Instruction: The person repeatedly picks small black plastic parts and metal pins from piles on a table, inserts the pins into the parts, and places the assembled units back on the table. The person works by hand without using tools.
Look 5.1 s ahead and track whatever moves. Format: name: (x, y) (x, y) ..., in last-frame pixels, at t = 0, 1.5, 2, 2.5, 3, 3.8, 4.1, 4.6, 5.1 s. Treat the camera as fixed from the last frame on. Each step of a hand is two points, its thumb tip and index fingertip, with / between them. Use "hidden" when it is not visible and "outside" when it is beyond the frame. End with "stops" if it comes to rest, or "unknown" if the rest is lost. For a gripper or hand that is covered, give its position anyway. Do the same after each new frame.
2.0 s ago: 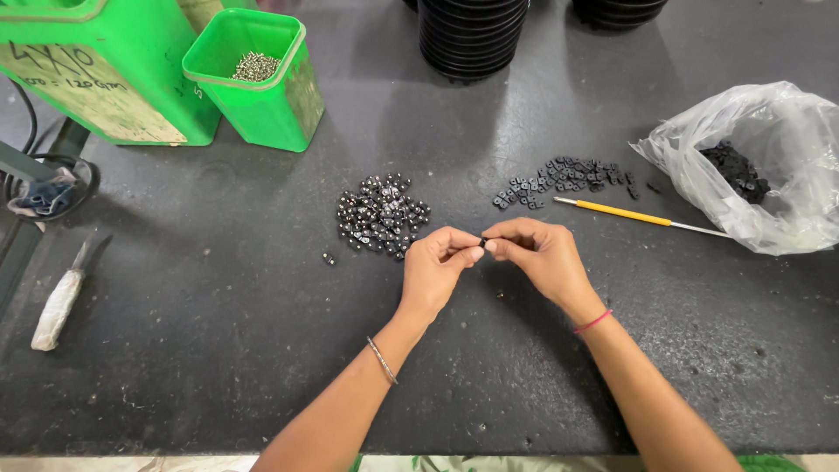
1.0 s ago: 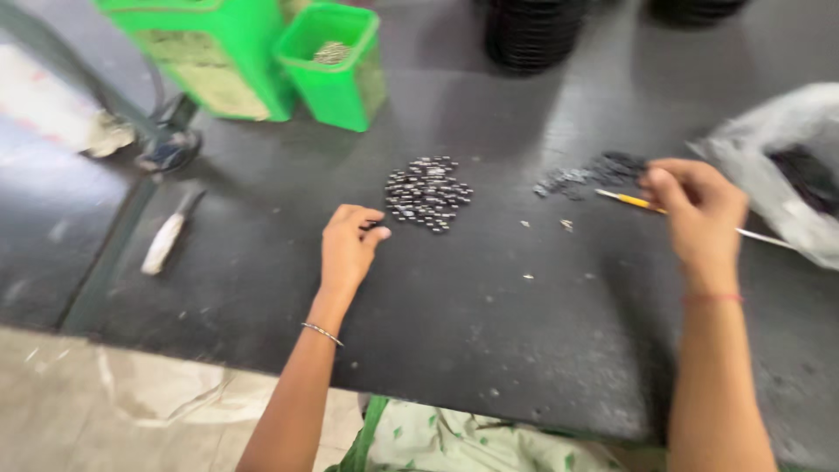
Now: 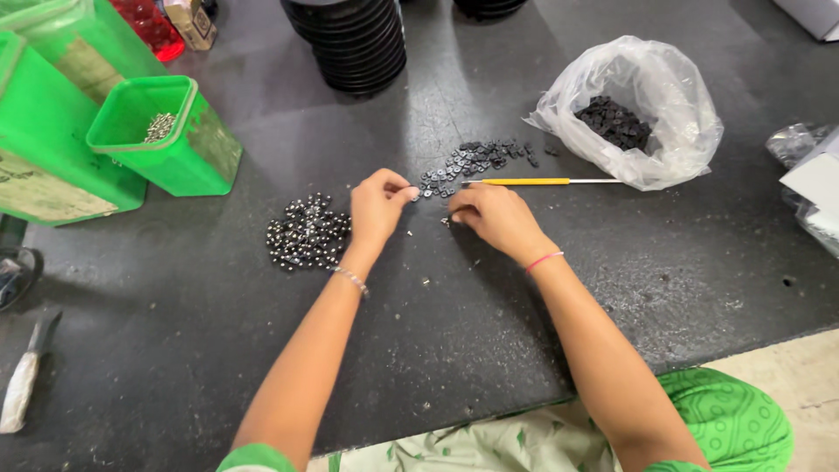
small black plastic part: (416, 195) (417, 245) (432, 241) (430, 243) (405, 232) (426, 232) stops
left hand: (419, 183)/(407, 179) (416, 248)/(415, 234) (429, 250)/(427, 242) (426, 251)/(426, 244) (406, 238)/(411, 227) (426, 242)/(424, 234) (427, 245)/(428, 240) (434, 249)/(432, 245) (422, 242)/(417, 236)
right hand: (454, 216)/(451, 210) (436, 247)/(437, 237) (441, 248)/(442, 237) (438, 246)/(435, 238) (452, 239)/(448, 222) (451, 220)/(445, 215) (444, 235)/(439, 228) (443, 240)/(440, 232) (452, 231)/(445, 216)

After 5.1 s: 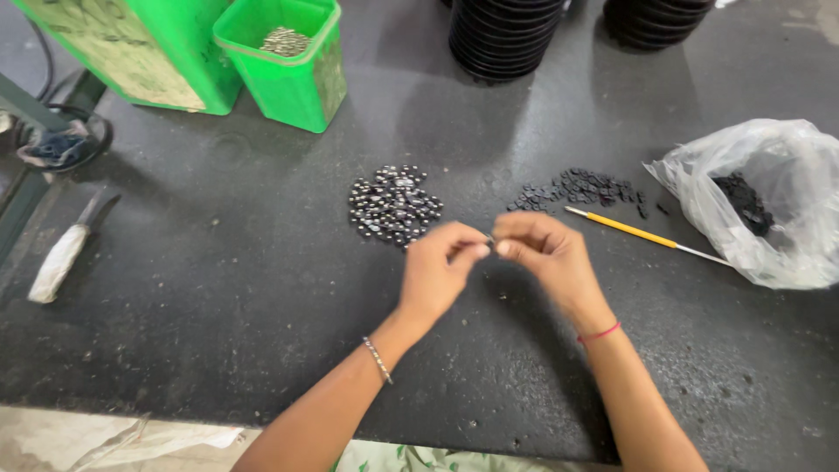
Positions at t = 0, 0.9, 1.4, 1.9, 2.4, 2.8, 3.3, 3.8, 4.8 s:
small black plastic part: hidden hidden (484, 239) (484, 239) (483, 241) (485, 243) (488, 243) (459, 227) (491, 245)
left hand: (483, 247)/(480, 238) (476, 246)/(477, 228) (478, 243)/(476, 237) (476, 243)/(476, 236) (478, 247)/(477, 238) (480, 251)/(479, 244) (481, 252)/(484, 245) (459, 235)/(461, 226) (489, 255)/(487, 248)
right hand: (510, 244)/(508, 227) (541, 223)/(544, 217) (528, 246)/(536, 235) (534, 245)/(538, 239) (493, 251)/(496, 240) (494, 251)/(498, 240) (496, 247)/(492, 240) (546, 252)/(546, 238) (500, 249)/(504, 240)

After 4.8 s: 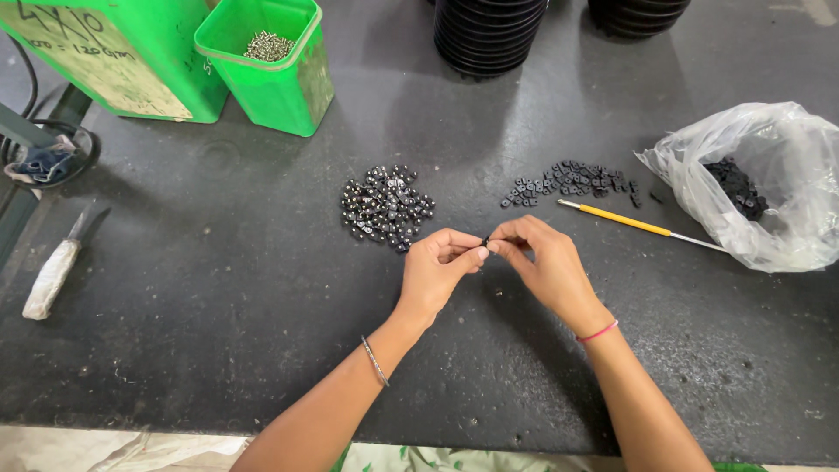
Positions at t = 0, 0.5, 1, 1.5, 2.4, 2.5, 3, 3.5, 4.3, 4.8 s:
yellow-handled metal tool: (637, 223) (637, 223) (637, 223) (637, 223) (627, 223) (616, 219) (625, 228) (673, 245) stops
handful of silver metal pins: hidden hidden hidden hidden hidden hidden (227, 25) outside (490, 237) (490, 236)
left hand: (484, 251)/(482, 245) (480, 254)/(482, 247) (471, 242)/(472, 234) (302, 46)/(305, 38) (315, 47)/(302, 55) (309, 26)/(296, 31) (300, 2)/(275, 12) outside (470, 152)/(476, 194) (462, 172)/(473, 177)
right hand: (495, 246)/(498, 236) (497, 245)/(493, 237) (484, 231)/(481, 227) (558, 184)/(552, 176) (595, 220)/(617, 195) (592, 228)/(610, 200) (577, 215)/(588, 205) (639, 224)/(647, 210) (542, 204)/(545, 198) (512, 219)/(514, 205)

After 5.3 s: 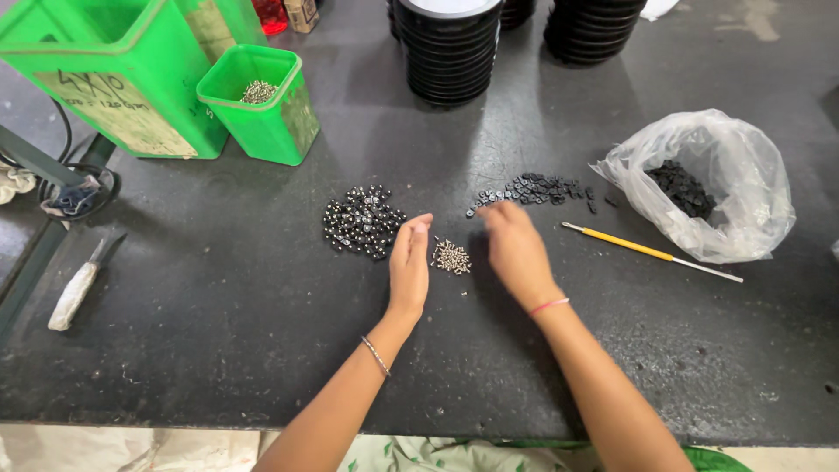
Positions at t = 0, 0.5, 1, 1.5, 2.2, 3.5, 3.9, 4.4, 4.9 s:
small black plastic part: hidden hidden (482, 255) (472, 245) (476, 245) (483, 250) (487, 254) (475, 239) (468, 239)
left hand: (425, 222)/(437, 215) (428, 222)/(443, 220) (477, 255)/(476, 247) (464, 249)/(468, 243) (469, 250)/(471, 242) (477, 255)/(477, 248) (479, 258)/(481, 251) (472, 249)/(471, 239) (468, 248)/(470, 237)
right hand: (489, 230)/(476, 213) (492, 221)/(488, 213) (500, 264)/(494, 248) (498, 272)/(487, 260) (500, 271)/(494, 258) (491, 257)/(494, 248) (495, 255)/(499, 243) (496, 260)/(494, 245) (491, 266)/(488, 257)

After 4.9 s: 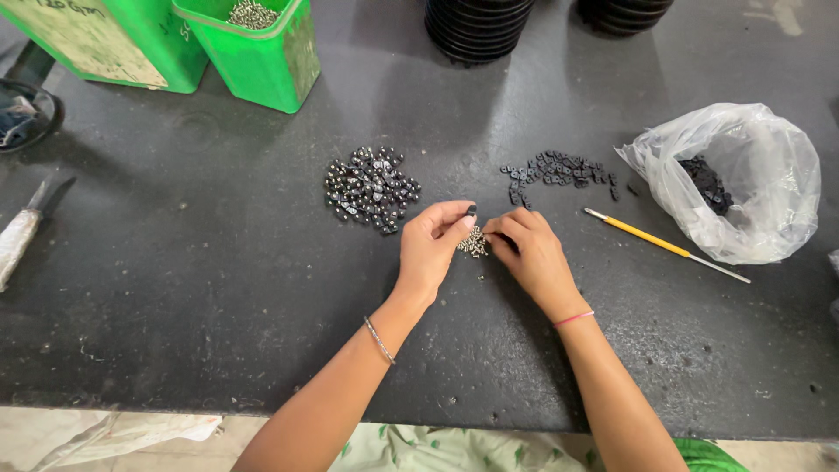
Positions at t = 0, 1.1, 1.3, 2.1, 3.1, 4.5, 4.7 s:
small black plastic part: (471, 210) (483, 222) (486, 225) (379, 189) hidden hidden hidden
left hand: (470, 220)/(472, 208) (479, 231)/(477, 221) (482, 234)/(480, 226) (394, 192)/(391, 176) (461, 212)/(463, 208) (473, 227)/(475, 220) (477, 227)/(477, 218)
right hand: (492, 241)/(490, 231) (494, 228)/(499, 221) (495, 230)/(500, 223) (543, 209)/(546, 195) (482, 237)/(480, 223) (489, 225)/(484, 216) (492, 225)/(488, 212)

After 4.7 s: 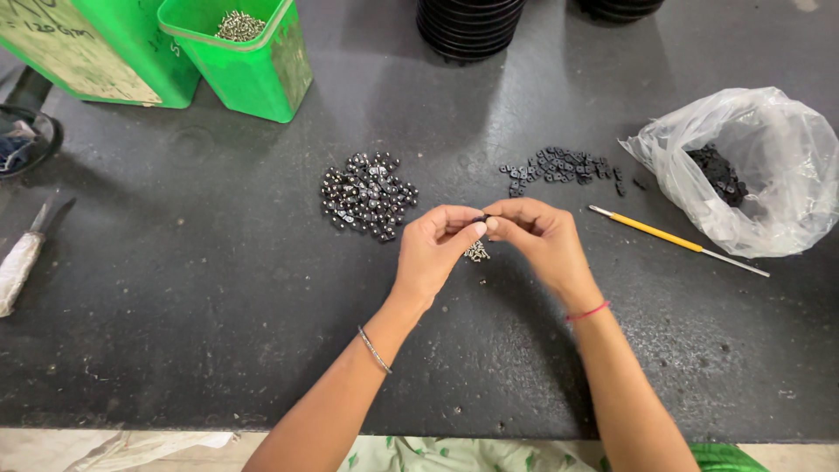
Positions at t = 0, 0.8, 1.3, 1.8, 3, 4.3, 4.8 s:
handful of silver metal pins: (476, 248) (476, 248) (476, 248) (476, 248) (494, 247) (482, 248) (482, 248)
small black plastic part: (485, 218) (478, 215) (484, 223) (414, 189) hidden hidden hidden
left hand: (479, 228)/(478, 219) (475, 224)/(472, 217) (480, 231)/(477, 223) (413, 198)/(411, 187) (513, 250)/(506, 211) (468, 217)/(468, 210) (477, 224)/(476, 217)
right hand: (494, 225)/(490, 212) (490, 222)/(495, 212) (493, 224)/(495, 212) (542, 196)/(541, 181) (526, 202)/(524, 191) (497, 225)/(496, 215) (491, 223)/(490, 216)

